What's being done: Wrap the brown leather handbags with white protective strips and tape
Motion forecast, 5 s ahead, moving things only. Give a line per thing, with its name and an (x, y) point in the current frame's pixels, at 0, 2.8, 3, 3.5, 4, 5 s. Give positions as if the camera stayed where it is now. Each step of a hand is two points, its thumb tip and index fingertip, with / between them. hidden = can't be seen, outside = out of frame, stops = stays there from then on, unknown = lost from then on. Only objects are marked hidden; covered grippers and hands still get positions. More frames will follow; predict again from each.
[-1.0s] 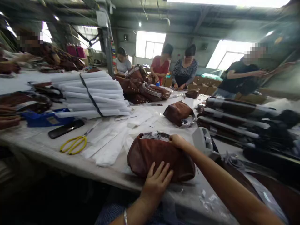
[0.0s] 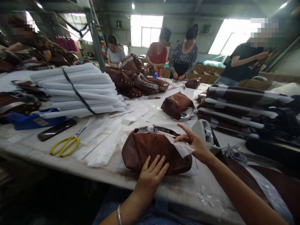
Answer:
brown leather handbag: (157, 153) (149, 142) (153, 147) (157, 147) (158, 147) (157, 145)
white protective strip: (183, 149) (166, 143) (170, 148) stops
left hand: (165, 173)/(169, 164) (158, 166)/(173, 161) (158, 164)/(170, 158) (161, 165)/(170, 157) (168, 169)/(174, 160) (160, 163)/(172, 158)
right hand: (178, 143)/(177, 126) (172, 142)/(168, 138) (179, 147)/(172, 139) (177, 171)/(172, 168) (178, 174)/(173, 172) (178, 193)/(174, 191)

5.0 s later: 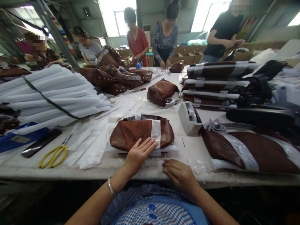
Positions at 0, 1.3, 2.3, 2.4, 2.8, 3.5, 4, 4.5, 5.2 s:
left hand: (147, 150)/(157, 143) (150, 153)/(157, 148) (152, 157)/(158, 150) (152, 156)/(158, 149) (152, 155)/(158, 148) (151, 152)/(159, 144) (153, 155)/(160, 147) (153, 156)/(160, 150) (155, 154)/(158, 147)
right hand: (166, 171)/(162, 170) (151, 123)/(155, 126) (164, 161)/(155, 153) (164, 157)/(155, 152) (168, 159)/(161, 159) (168, 177)/(159, 176) (167, 159)/(161, 153) (164, 157)/(160, 158) (165, 158)/(159, 154)

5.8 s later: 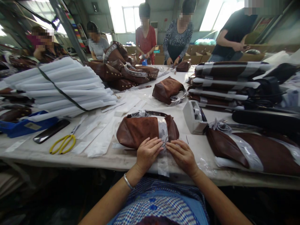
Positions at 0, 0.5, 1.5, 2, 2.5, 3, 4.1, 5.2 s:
right hand: (171, 150)/(165, 146) (169, 148)/(165, 141) (175, 158)/(167, 155) (171, 168)/(161, 162) (171, 167)/(161, 165) (171, 155)/(162, 154) (166, 135)/(167, 136) (201, 116)/(203, 119)

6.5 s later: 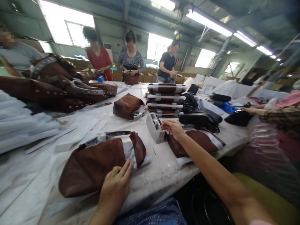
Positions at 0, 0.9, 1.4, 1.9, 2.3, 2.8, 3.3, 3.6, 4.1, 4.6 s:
brown leather handbag: (103, 164) (105, 162) (107, 161) (108, 162) (109, 161) (110, 160) (110, 161) (110, 159) (112, 153) (111, 151)
white protective strip: (129, 152) (127, 150) (122, 152) (121, 156) (123, 157) (124, 151) (125, 156) (122, 154) (122, 149) (122, 149)
small piece of clear tape: (161, 125) (164, 139) (147, 153) (127, 153) (128, 151) (127, 153) hidden hidden hidden hidden
left hand: (126, 175)/(133, 162) (125, 176)/(133, 162) (128, 176)/(133, 162) (128, 175)/(132, 162) (127, 176)/(132, 163) (127, 177)/(132, 162) (128, 176)/(133, 162) (115, 182)/(121, 167) (83, 190)/(94, 174) (84, 189)/(93, 174)
right hand: (162, 121)/(163, 124) (164, 139)/(164, 141) (150, 153)/(146, 155) (129, 156)/(130, 153) (127, 151)/(130, 143) (126, 151)/(120, 133) (126, 137)/(124, 136) (134, 168)/(123, 164) (137, 169)/(130, 167) (115, 172)/(119, 173)

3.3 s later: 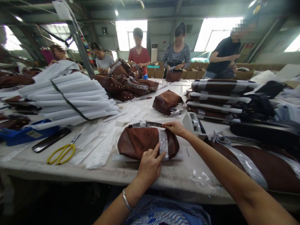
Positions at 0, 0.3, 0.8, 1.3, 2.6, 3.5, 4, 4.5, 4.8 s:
brown leather handbag: (148, 143) (149, 142) (150, 138) (150, 136) (119, 98) (99, 107) (113, 108) (129, 111) (134, 111)
white protective strip: (163, 142) (161, 140) (161, 136) (161, 136) (123, 88) (99, 95) (121, 100) (142, 103) (147, 104)
translucent protective strip: hidden hidden hidden hidden (123, 145) (127, 146) (140, 151) (157, 152) (155, 147)
left hand: (160, 162)/(166, 152) (150, 161)/(156, 152) (129, 155)/(137, 148) (130, 154)/(136, 148) (88, 129)/(76, 118) (64, 142)/(42, 132) (81, 142)/(67, 132) (93, 142)/(83, 131) (100, 141)/(90, 130)
right hand: (163, 128)/(161, 128) (166, 158)/(158, 150) (169, 159)/(163, 155) (151, 153)/(154, 155) (133, 137)/(130, 134) (120, 130)/(116, 131) (149, 137)/(146, 139) (163, 139)/(155, 137) (158, 151)/(158, 141)

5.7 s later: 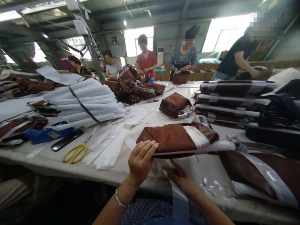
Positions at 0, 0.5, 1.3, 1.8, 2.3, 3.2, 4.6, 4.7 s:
brown leather handbag: (177, 139) (177, 152) (177, 155) (175, 154) (177, 156) (173, 157) (172, 153) (171, 153)
white protective strip: (196, 137) (195, 148) (202, 161) stops
translucent protective strip: (178, 195) (168, 194) (168, 194) (168, 194) (168, 194) hidden hidden hidden
left hand: (151, 151)/(158, 145) (158, 168)/(165, 164) (160, 173)/(166, 168) stops
right hand: (167, 170)/(168, 157) (183, 166)/(177, 161) (158, 138)/(156, 141) (154, 138)/(156, 140) (155, 139)/(155, 140) (148, 133)/(148, 127) (142, 130)/(151, 140) (142, 130)/(150, 139)

